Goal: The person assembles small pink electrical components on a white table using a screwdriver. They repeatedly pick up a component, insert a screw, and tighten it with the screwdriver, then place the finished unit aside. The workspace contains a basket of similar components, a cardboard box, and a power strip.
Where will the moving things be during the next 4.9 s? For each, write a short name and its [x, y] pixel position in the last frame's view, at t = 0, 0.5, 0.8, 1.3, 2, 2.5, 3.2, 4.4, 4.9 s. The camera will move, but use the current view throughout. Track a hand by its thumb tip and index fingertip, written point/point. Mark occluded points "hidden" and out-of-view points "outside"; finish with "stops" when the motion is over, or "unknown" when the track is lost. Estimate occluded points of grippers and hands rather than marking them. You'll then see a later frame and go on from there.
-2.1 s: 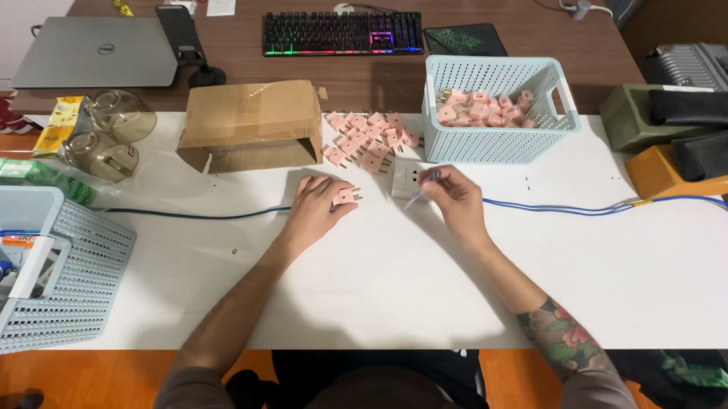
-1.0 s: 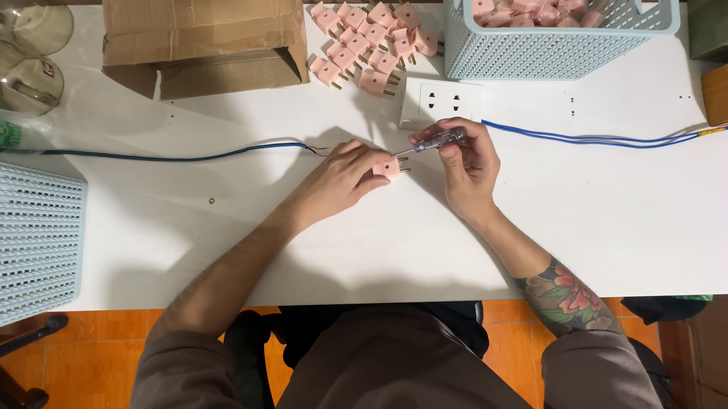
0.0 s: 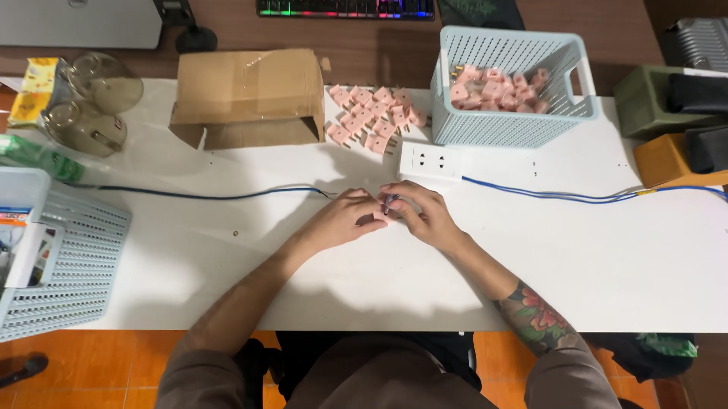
right hand: [391, 206]/[383, 190] [399, 202]/[398, 190] [389, 212]/[392, 193] [394, 209]/[394, 189] [408, 200]/[403, 180] [397, 211]/[395, 193] [397, 207]/[386, 201] [397, 210]/[386, 194] [392, 216]/[387, 199]

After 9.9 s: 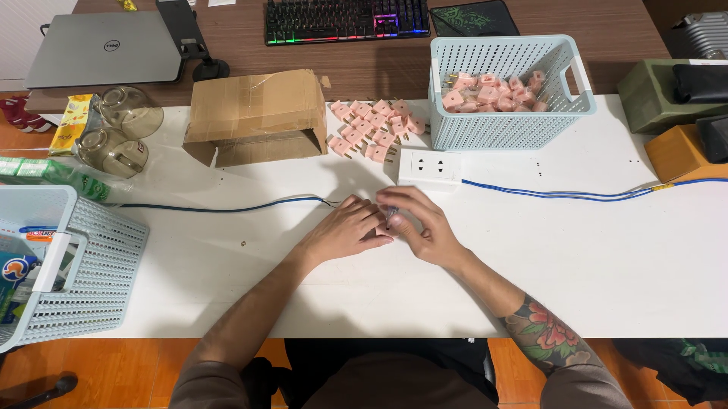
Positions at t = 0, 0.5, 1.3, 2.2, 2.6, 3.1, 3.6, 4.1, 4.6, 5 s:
pink two-pin plug body: [383, 231] [382, 230] [373, 207] [336, 178] [333, 178] [381, 217] [384, 234] stops
clear-handled screwdriver: [391, 214] [388, 214] [438, 210] [406, 218] [401, 203] [416, 225] [431, 233] [434, 232] [456, 217] [455, 214]
pink plug cover: hidden hidden hidden hidden hidden hidden hidden [385, 231] [405, 213] [409, 209]
left hand: [391, 241]/[382, 226] [390, 240]/[380, 228] [365, 196]/[375, 189] [326, 170]/[336, 165] [322, 169]/[331, 163] [374, 209]/[378, 198] [395, 246]/[392, 219] [382, 246]/[382, 210] [386, 248]/[385, 224] [387, 242]/[382, 223]
right hand: [391, 216]/[378, 196] [388, 219]/[378, 201] [413, 201]/[410, 200] [370, 227]/[363, 222] [362, 213]/[356, 206] [386, 235]/[386, 203] [392, 247]/[395, 228] [390, 247]/[393, 225] [413, 226]/[413, 202] [414, 212]/[420, 208]

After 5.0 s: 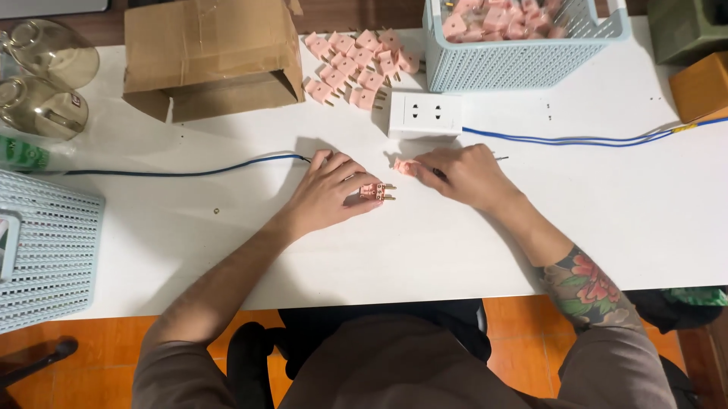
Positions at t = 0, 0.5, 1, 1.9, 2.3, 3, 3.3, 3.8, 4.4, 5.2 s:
clear-handled screwdriver: [457, 169] [429, 136] [386, 166] [379, 187] [385, 194] [384, 198] [383, 196] [388, 197] [417, 158] [415, 148]
left hand: [381, 203]/[375, 182] [382, 199]/[378, 183] [382, 199]/[375, 185] [385, 201]/[372, 186] [383, 198]/[373, 186] [384, 197]/[373, 185] [383, 198]/[371, 186] [384, 198]/[376, 184] [349, 161]/[345, 148] [313, 154]/[301, 146]
right hand: [411, 168]/[417, 163] [424, 142]/[416, 116] [395, 171]/[394, 147] [383, 186]/[387, 161] [384, 185]/[381, 163] [387, 185]/[378, 166] [393, 181]/[382, 158] [387, 185]/[381, 157] [424, 149]/[426, 120] [424, 147]/[436, 136]

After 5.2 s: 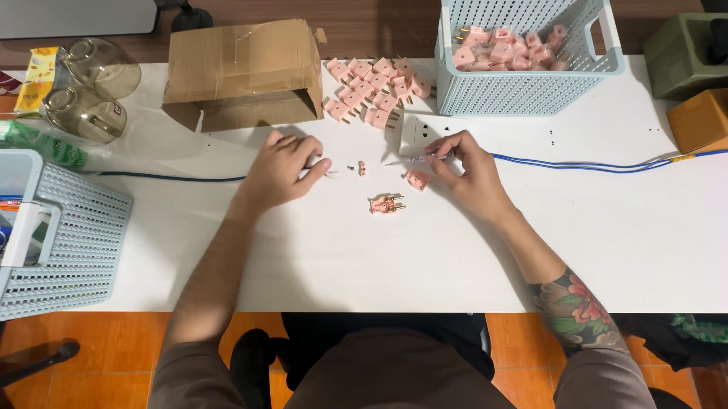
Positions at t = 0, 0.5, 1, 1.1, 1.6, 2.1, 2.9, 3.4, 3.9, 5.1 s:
clear-handled screwdriver: [423, 158] [414, 166] [413, 174] [412, 172] [403, 159] [412, 161] stops
pink plug cover: [416, 180] [416, 180] [413, 181] [413, 182] [395, 169] stops
left hand: [328, 165]/[317, 157] [319, 175]/[307, 179] [328, 177]/[316, 183] [328, 177]/[316, 184] [344, 186]/[331, 191] [359, 190]/[350, 192] [366, 185]/[357, 191] [365, 195]/[355, 200] stops
right hand: [431, 163]/[443, 153] [433, 176]/[427, 168] [419, 190]/[425, 178] [417, 191]/[424, 179] [397, 186]/[397, 178] [390, 208]/[395, 188] [371, 198]/[378, 196] [382, 190]/[383, 187] [383, 194]/[382, 183] [379, 192]/[379, 196]

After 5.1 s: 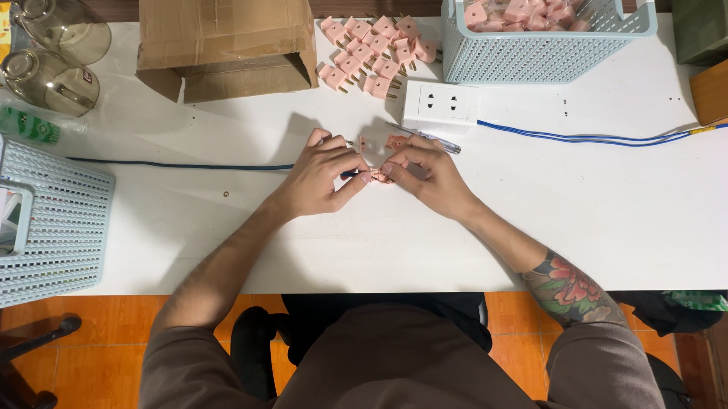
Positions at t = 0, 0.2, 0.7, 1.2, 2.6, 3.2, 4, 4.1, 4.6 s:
left hand: [369, 175]/[360, 180] [369, 172]/[359, 178] [368, 167]/[360, 171] [384, 185]/[377, 159] [382, 174]/[376, 159] [379, 172]/[377, 164] [379, 169]/[374, 159] [367, 161]/[361, 159] [365, 160]/[346, 177]
right hand: [381, 169]/[381, 173] [382, 163]/[382, 170] [379, 182]/[380, 170] [402, 172]/[403, 163] [388, 178]/[391, 168] [390, 176]/[390, 171] [390, 165]/[390, 158] [396, 161]/[395, 154] [395, 160]/[395, 155]

